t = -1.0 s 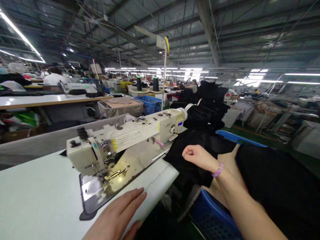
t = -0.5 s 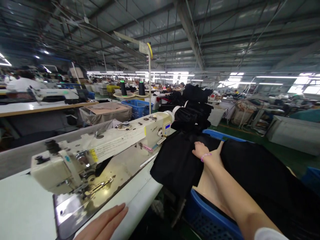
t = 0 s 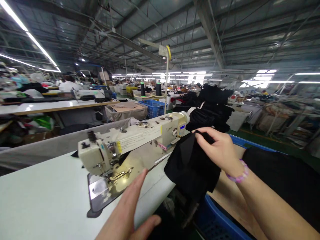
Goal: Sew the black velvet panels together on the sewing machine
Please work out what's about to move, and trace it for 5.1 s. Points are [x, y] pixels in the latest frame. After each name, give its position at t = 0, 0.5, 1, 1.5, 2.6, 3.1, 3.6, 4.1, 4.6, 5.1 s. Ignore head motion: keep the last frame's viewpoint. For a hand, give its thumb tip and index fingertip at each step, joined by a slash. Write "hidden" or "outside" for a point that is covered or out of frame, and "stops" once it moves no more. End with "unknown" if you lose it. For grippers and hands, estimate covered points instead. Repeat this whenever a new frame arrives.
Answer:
black velvet panel: [193, 167] [122, 202] hidden outside outside outside outside outside outside outside
left hand: [151, 213]/[145, 175] [79, 188]/[71, 189] unknown
right hand: [197, 135]/[194, 133] [145, 168]/[147, 165] [128, 203]/[117, 203] [128, 216]/[132, 226] [128, 192]/[132, 191] [132, 192]/[134, 184] [135, 190]/[140, 181] [135, 191]/[139, 183] [129, 188]/[132, 188] [122, 216]/[126, 208]

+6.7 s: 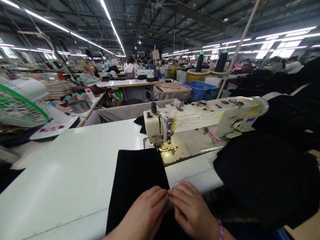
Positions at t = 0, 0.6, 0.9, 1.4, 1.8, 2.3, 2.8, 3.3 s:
black velvet panel: [138, 183] [134, 155] [133, 145] [131, 149] [119, 143] [123, 144] [122, 150] [127, 168]
left hand: [163, 207]/[174, 203] [157, 173]/[163, 169] [155, 159]/[160, 155] [145, 146]/[140, 136] [137, 147]/[132, 134] [151, 176]/[158, 167] [143, 158]/[142, 156] [140, 140]/[138, 137]
right hand: [179, 204]/[164, 200] [167, 169]/[159, 168] [163, 157]/[158, 156] [223, 165]/[221, 160] unknown

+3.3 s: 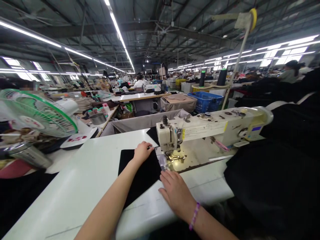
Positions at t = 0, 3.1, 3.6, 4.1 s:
black velvet panel: [278, 183] [203, 187] [157, 164] [165, 201]
left hand: [152, 148]/[150, 145] [181, 169]/[177, 156] unknown
right hand: [159, 188]/[158, 177] [252, 167]/[221, 148] [259, 177]/[253, 170] [194, 206]/[193, 207]

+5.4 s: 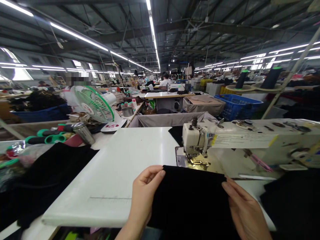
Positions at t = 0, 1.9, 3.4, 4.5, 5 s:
black velvet panel: [190, 200] [198, 197] [180, 181] [174, 147] [164, 146]
right hand: [224, 183]/[221, 178] [220, 189]/[224, 185] [214, 221]/[201, 214] [196, 167]/[192, 164] [305, 231]/[306, 219]

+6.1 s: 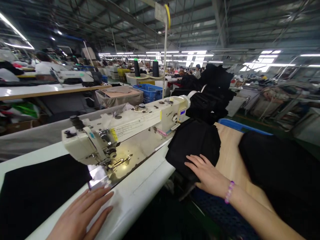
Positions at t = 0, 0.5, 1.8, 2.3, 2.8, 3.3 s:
black velvet panel: [42, 190] outside outside outside hidden outside
left hand: [104, 213]/[113, 194] [93, 212]/[88, 225] [59, 192]/[49, 204] outside unknown
right hand: [198, 181]/[186, 165] [144, 211]/[140, 211] [119, 207]/[124, 211] outside outside outside

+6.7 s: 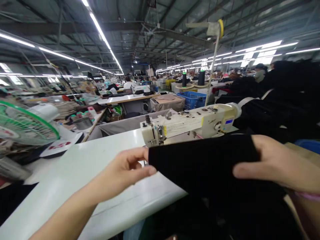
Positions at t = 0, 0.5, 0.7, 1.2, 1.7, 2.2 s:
black velvet panel: [205, 170] [116, 144] [131, 224] [156, 197] [155, 192] [150, 186]

